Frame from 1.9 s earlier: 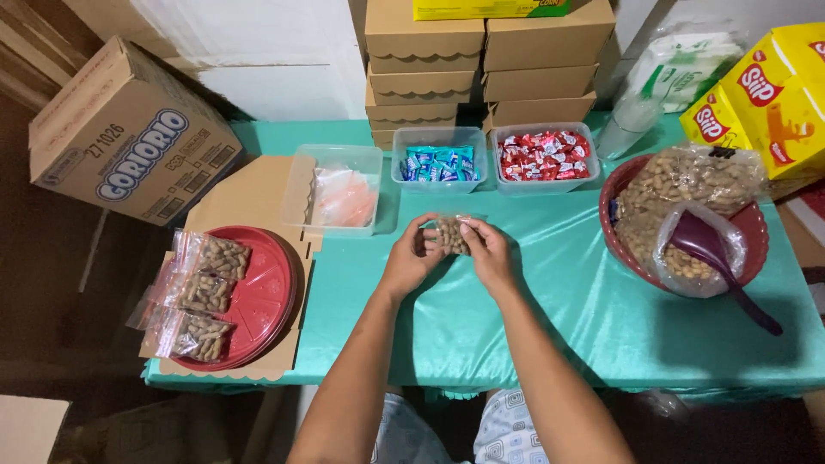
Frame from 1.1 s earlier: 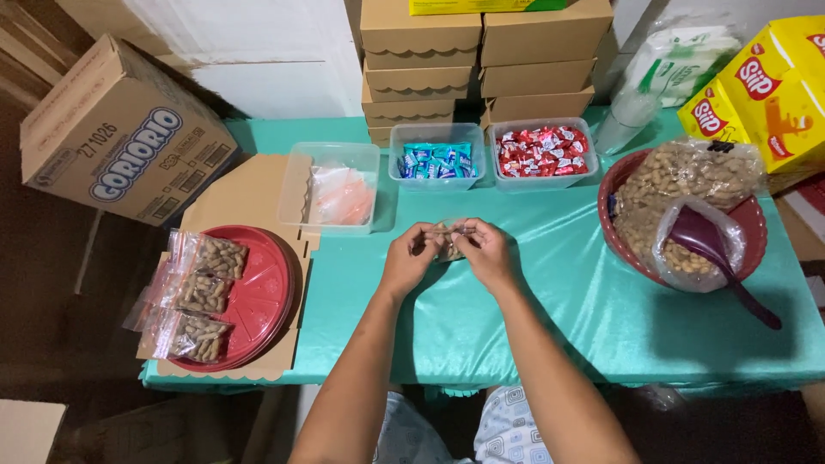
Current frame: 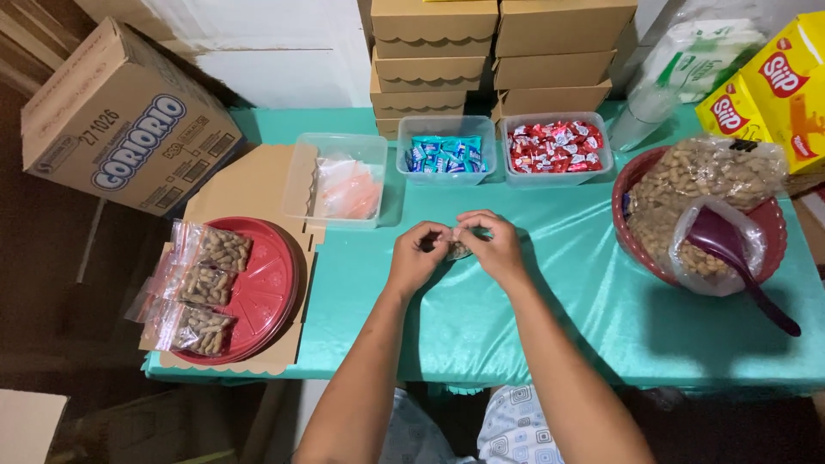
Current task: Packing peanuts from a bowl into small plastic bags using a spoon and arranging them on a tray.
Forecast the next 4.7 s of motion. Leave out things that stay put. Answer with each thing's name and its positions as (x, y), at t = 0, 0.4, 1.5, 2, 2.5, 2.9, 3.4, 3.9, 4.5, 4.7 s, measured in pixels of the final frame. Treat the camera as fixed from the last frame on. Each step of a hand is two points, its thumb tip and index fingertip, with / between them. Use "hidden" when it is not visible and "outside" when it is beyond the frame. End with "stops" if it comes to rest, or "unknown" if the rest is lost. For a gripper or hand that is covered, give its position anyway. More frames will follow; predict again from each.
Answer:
small clear plastic bag of peanuts: (456, 244) (458, 246) (460, 244) (450, 239) (442, 237) (439, 240) (444, 244) stops
left hand: (445, 244)/(450, 237) (447, 241)/(453, 235) (441, 237)/(442, 233) (424, 228)/(432, 228) (423, 221)/(434, 218) (442, 236)/(435, 221) (426, 224)/(435, 226) (432, 228)/(440, 228) stops
right hand: (457, 231)/(459, 229) (458, 237)/(458, 231) (717, 236)/(738, 234) (539, 201)/(545, 187) (442, 216)/(451, 204) (444, 217)/(445, 216) (440, 223)/(445, 220) (436, 230)/(442, 226) (441, 228)/(445, 223) (444, 227)/(447, 221)

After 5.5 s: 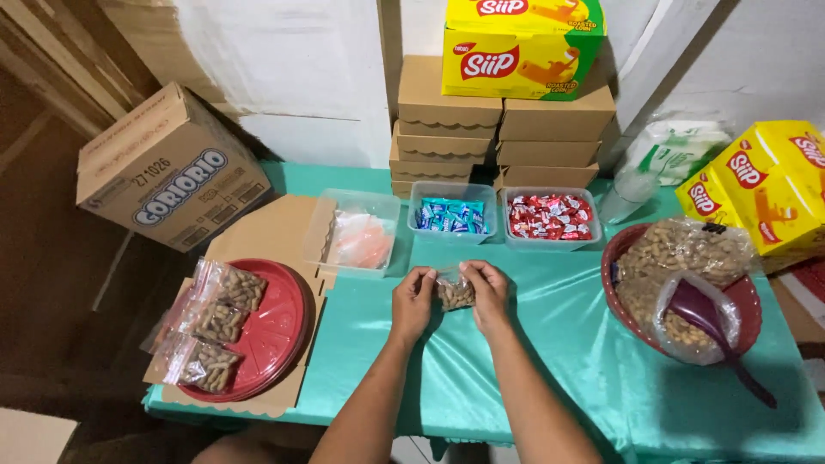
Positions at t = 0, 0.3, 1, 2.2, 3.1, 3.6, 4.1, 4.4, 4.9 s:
small clear plastic bag of peanuts: (454, 290) (452, 287) (454, 283) (428, 271) (436, 261) (437, 265) (430, 266) (436, 271) (440, 264)
left hand: (433, 272)/(441, 275) (429, 271)/(438, 275) (441, 276)/(442, 272) (441, 279)/(419, 249) (442, 277)/(410, 247) (438, 275)/(417, 252) (434, 266)/(432, 264) (435, 266)/(430, 276) (447, 272)/(435, 260)
right hand: (462, 264)/(462, 263) (462, 261)/(462, 262) (466, 256)/(463, 258) (448, 272)/(449, 265) (452, 269)/(455, 251) (443, 271)/(451, 255) (439, 273)/(446, 261) (439, 275)/(443, 271) (452, 264)/(449, 264)

